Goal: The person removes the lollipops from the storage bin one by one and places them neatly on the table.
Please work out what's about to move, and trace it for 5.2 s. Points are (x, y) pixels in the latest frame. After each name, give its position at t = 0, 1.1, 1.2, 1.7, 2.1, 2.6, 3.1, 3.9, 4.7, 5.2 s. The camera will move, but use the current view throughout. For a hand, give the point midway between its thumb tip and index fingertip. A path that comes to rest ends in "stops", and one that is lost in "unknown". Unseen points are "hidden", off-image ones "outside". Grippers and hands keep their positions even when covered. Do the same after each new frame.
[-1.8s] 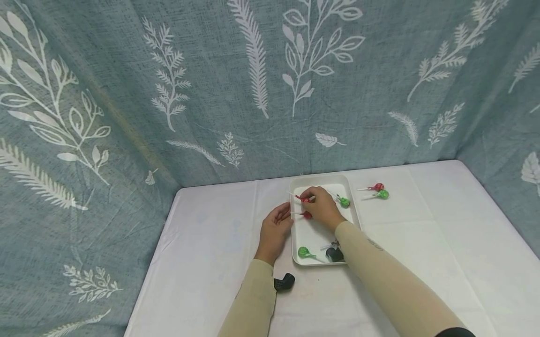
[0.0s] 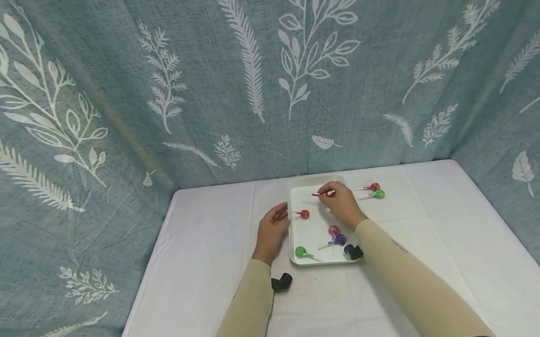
red lollipop: (320, 195) (335, 193) (336, 193) (344, 191) (348, 194) (358, 197) (364, 199) (375, 203) (379, 206) (380, 205)
right hand: (308, 195) (321, 190) (321, 190) (330, 188) (336, 189) (344, 195) (350, 197) (363, 199) (368, 200) (369, 200)

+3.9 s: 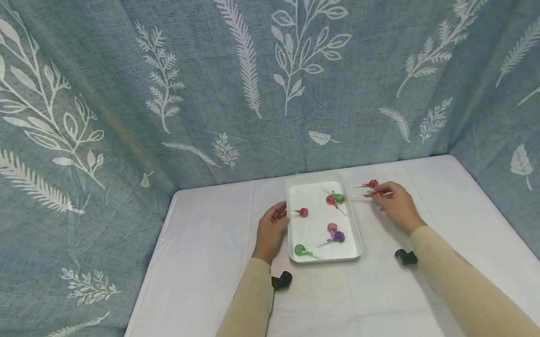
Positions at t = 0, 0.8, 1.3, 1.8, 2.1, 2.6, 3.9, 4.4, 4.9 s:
right hand: (361, 192) (366, 193) (367, 193) (368, 193) (368, 192) (366, 188) (328, 184) (312, 188) (303, 194)

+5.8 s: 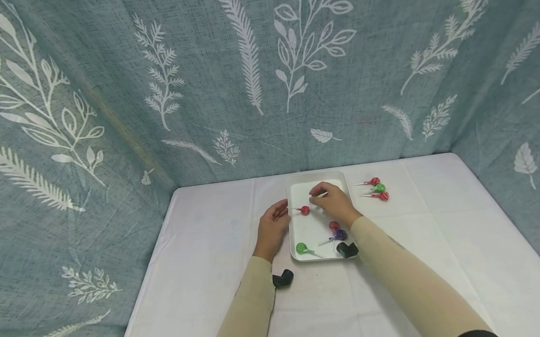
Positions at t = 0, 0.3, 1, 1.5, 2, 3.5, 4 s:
red lollipop: (303, 211) (303, 211) (304, 211) (309, 207) (309, 209) (328, 198) (335, 194)
right hand: (299, 196) (299, 197) (294, 209) (298, 207) (298, 209) (314, 195) (322, 191)

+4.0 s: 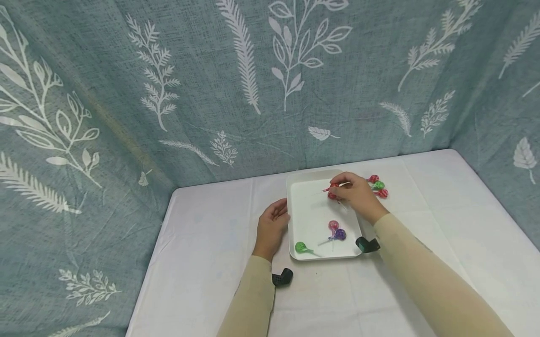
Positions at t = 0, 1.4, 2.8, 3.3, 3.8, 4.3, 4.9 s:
red lollipop: (332, 187) (356, 194) (379, 198) (381, 199) stops
right hand: (318, 186) (343, 190) (365, 194) (367, 194) stops

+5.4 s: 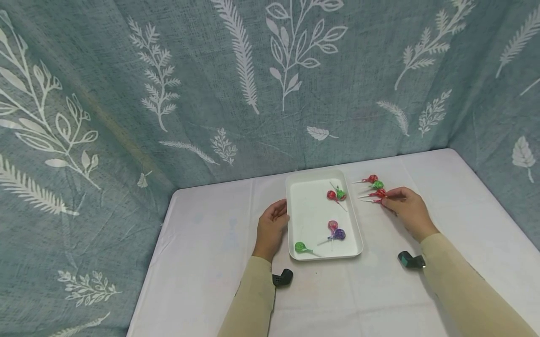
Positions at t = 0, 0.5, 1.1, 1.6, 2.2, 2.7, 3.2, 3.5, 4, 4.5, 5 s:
right hand: (369, 195) (369, 195) (371, 194) (368, 189) (354, 181) (342, 181) (334, 187) (326, 184) (319, 183) (314, 183) (310, 186)

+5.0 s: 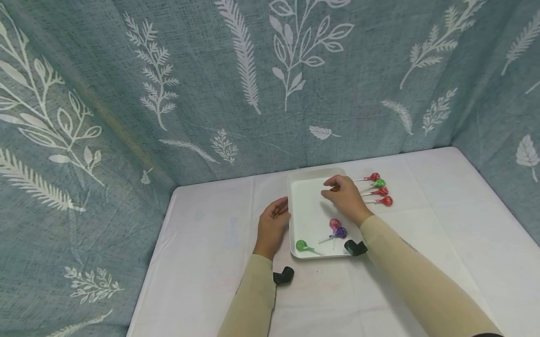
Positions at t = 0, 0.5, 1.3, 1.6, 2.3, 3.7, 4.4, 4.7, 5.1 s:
red lollipop: hidden hidden (324, 203) (324, 203) (322, 202) (327, 195) (335, 195) (339, 193) (347, 194)
right hand: (311, 188) (308, 193) (308, 205) (307, 207) (304, 201) (312, 194) (321, 191) (325, 190) (332, 191)

